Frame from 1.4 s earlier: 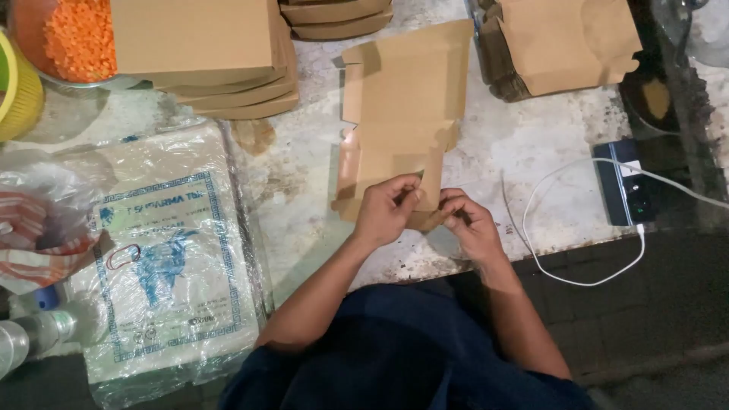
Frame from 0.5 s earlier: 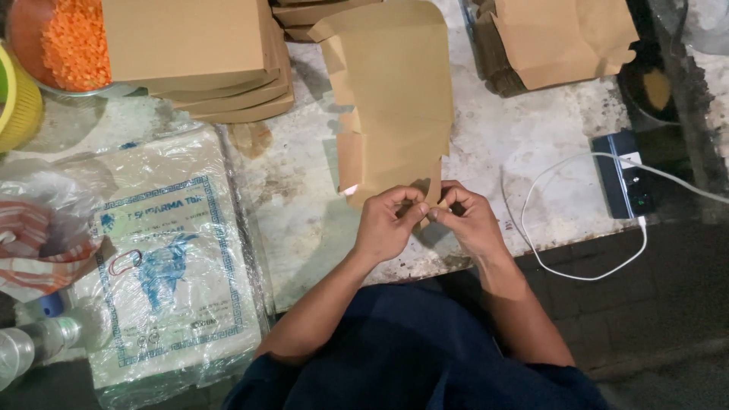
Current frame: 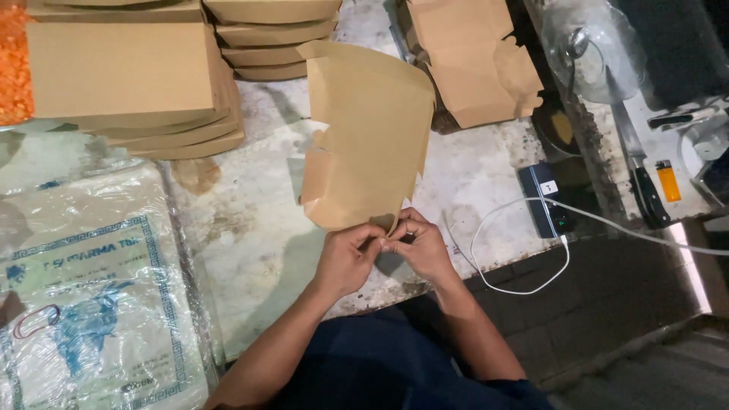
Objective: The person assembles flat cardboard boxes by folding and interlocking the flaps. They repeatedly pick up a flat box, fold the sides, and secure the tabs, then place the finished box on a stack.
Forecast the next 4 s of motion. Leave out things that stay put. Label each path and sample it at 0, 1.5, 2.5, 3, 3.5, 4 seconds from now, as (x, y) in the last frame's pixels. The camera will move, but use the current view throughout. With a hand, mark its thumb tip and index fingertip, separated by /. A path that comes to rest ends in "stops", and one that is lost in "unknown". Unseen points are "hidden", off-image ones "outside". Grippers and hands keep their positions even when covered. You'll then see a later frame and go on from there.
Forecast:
brown cardboard food box: (367, 139) (333, 175) (351, 176) (353, 183) (332, 183) (336, 191)
left hand: (382, 239)/(388, 239) (363, 241)/(359, 248) (377, 221)/(379, 220) (372, 214)/(373, 212) (368, 211)/(374, 211) (380, 227)/(391, 220)
right hand: (380, 246)/(391, 240) (383, 237)/(400, 197) (397, 234)/(419, 211) (371, 240)/(409, 209) (378, 237)/(384, 222) (394, 225)/(408, 199)

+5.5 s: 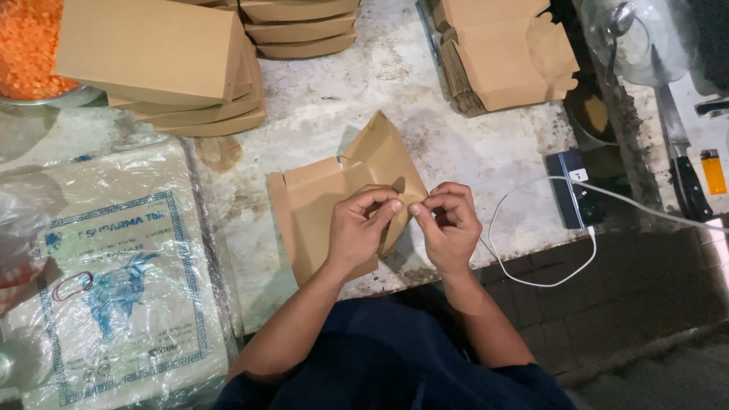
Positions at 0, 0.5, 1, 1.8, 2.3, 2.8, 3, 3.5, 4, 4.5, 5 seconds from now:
brown cardboard food box: (347, 194) (345, 193) (342, 194) (341, 207) (347, 157) (373, 175) (380, 178) (374, 185) (370, 207) (373, 208) (360, 201)
left hand: (401, 201)/(399, 197) (397, 200)/(398, 196) (395, 198)/(396, 194) (416, 247)/(420, 246) (366, 179)/(365, 165) (392, 206)/(390, 187) (397, 217)/(392, 192) (384, 220)/(382, 212) (385, 220)/(385, 218) (385, 223)/(380, 209) (411, 236)/(412, 194)
right hand: (414, 203)/(429, 203) (413, 206)/(426, 199) (404, 209)/(421, 196) (402, 206)/(420, 175) (376, 256)/(427, 209) (420, 244)/(431, 192) (402, 219)/(410, 190) (407, 200)/(399, 192) (416, 225)/(398, 220) (401, 224)/(397, 211) (411, 213)/(416, 187)

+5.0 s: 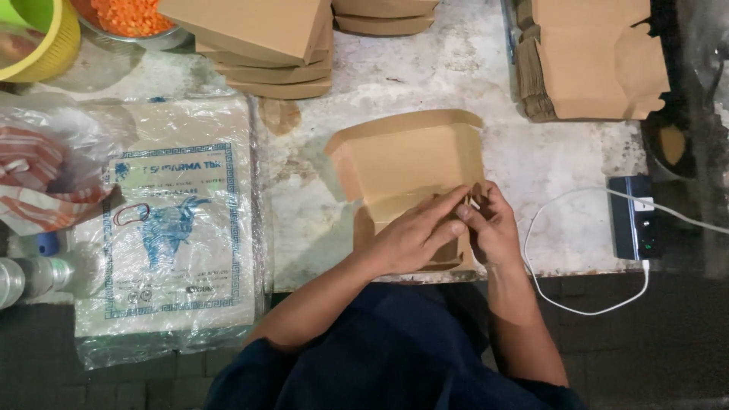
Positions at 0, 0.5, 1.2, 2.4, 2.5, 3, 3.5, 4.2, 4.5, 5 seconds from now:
brown cardboard food box: (410, 184) (465, 168) (469, 175) (467, 170) (467, 174) (463, 185) (460, 181) (446, 190) (453, 210) (456, 210)
left hand: (460, 226)/(468, 185) (397, 180)/(388, 153) (430, 189)/(425, 151) (432, 205)/(446, 191) (431, 201)/(444, 192) (455, 217)/(457, 178) (473, 238)/(470, 200) (441, 204)/(435, 198) (445, 204)/(442, 197) (447, 202)/(447, 196)
right hand: (457, 206)/(466, 181) (496, 184)/(492, 182) (433, 204)/(432, 177) (450, 207)/(456, 185) (447, 205)/(454, 179) (436, 216)/(428, 215) (465, 210)/(477, 191) (461, 207)/(469, 205) (456, 212)/(463, 213) (450, 213)/(454, 210)

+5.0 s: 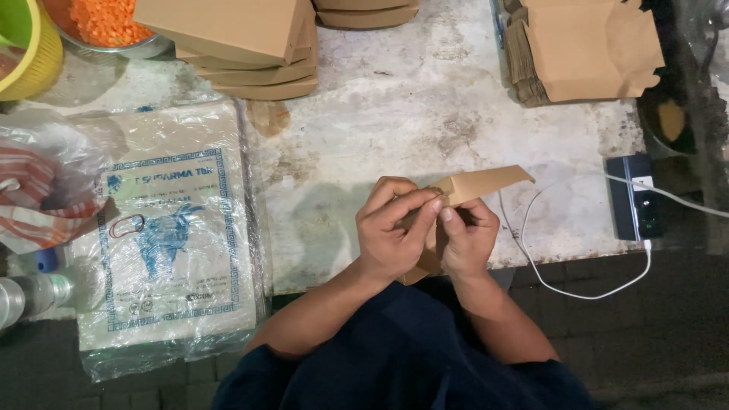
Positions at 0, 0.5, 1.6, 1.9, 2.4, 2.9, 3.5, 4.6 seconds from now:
brown cardboard food box: (450, 205) (449, 208) (456, 204) (454, 203) (456, 203) (461, 199) (459, 203) (382, 190)
left hand: (438, 198)/(438, 192) (433, 197)/(439, 189) (435, 191)/(441, 189) (434, 190)/(440, 192) (437, 191)/(443, 193) (445, 207)/(442, 180) (457, 213)/(455, 180) (448, 196)/(431, 189)
right hand: (446, 208)/(450, 205) (484, 204)/(470, 187) (446, 205)/(454, 192) (447, 205)/(450, 191) (455, 202)/(451, 206) (458, 195)/(459, 190) (442, 185)/(440, 186) (442, 175)/(459, 177)

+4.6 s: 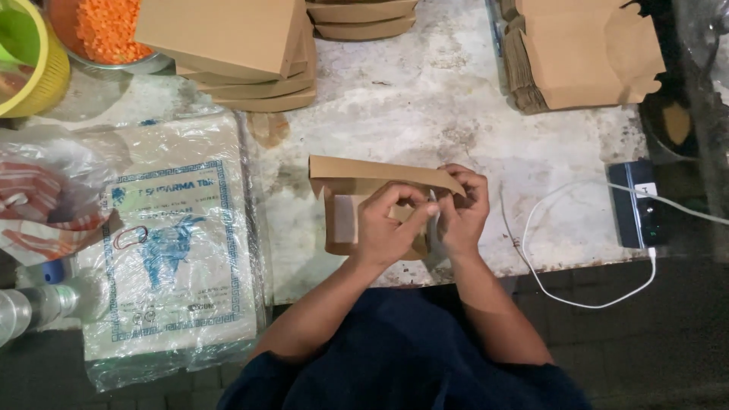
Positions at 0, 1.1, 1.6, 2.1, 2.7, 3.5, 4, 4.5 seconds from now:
brown cardboard food box: (378, 199) (363, 204) (359, 220) (366, 214) (405, 196) (422, 183) (418, 188) (416, 189)
left hand: (443, 206)/(426, 199) (422, 202)/(417, 207) (420, 211)/(420, 213) (417, 206)/(425, 209) (358, 168)/(331, 135) (375, 201)/(392, 191) (383, 215)/(393, 212) (385, 226)/(392, 217)
right hand: (439, 183)/(456, 185) (434, 200)/(438, 199) (429, 202)/(433, 199) (432, 209)/(441, 194) (473, 195)/(479, 184) (462, 231)/(493, 174) (446, 212)/(483, 182) (450, 211)/(480, 184)

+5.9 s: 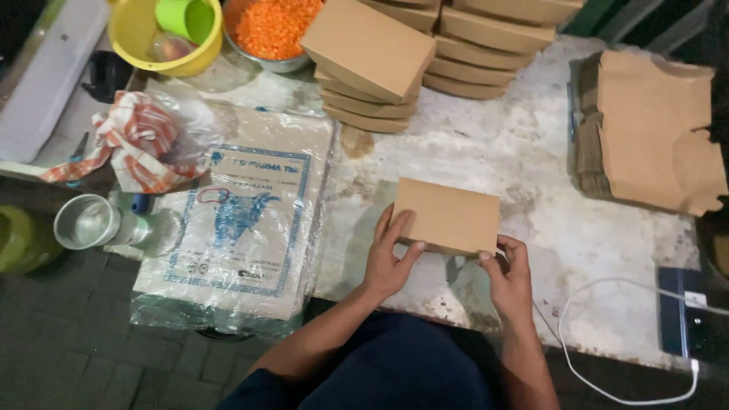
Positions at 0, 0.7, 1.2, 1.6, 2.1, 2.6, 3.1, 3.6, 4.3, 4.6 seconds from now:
brown cardboard food box: (447, 216) (375, 54) (378, 49) (372, 53) (372, 53) (372, 53) (372, 53) (372, 53) hidden hidden
flat brown cardboard box blank: (658, 131) (658, 131) (658, 131) (658, 131) (644, 136) (627, 155) (495, 224) (494, 224) (496, 217) (491, 216)
left hand: (421, 243)/(406, 211) (345, 60)/(316, 35) (349, 57)/(313, 36) (399, 193)/(387, 163) (433, 252)/(425, 228) (432, 254)/(423, 229) (414, 250)/(408, 227) (458, 273)/(460, 252) (447, 251)/(451, 241) (448, 247)/(449, 243)
right hand: (486, 254)/(498, 240) (407, 102)/(425, 64) (415, 102)/(439, 51) (581, 173)/(601, 162) (597, 190)/(601, 186) (577, 209)/(581, 212) (542, 278)/(550, 270) (517, 283)/(514, 264) (510, 276)/(514, 247) (512, 270)/(515, 242)

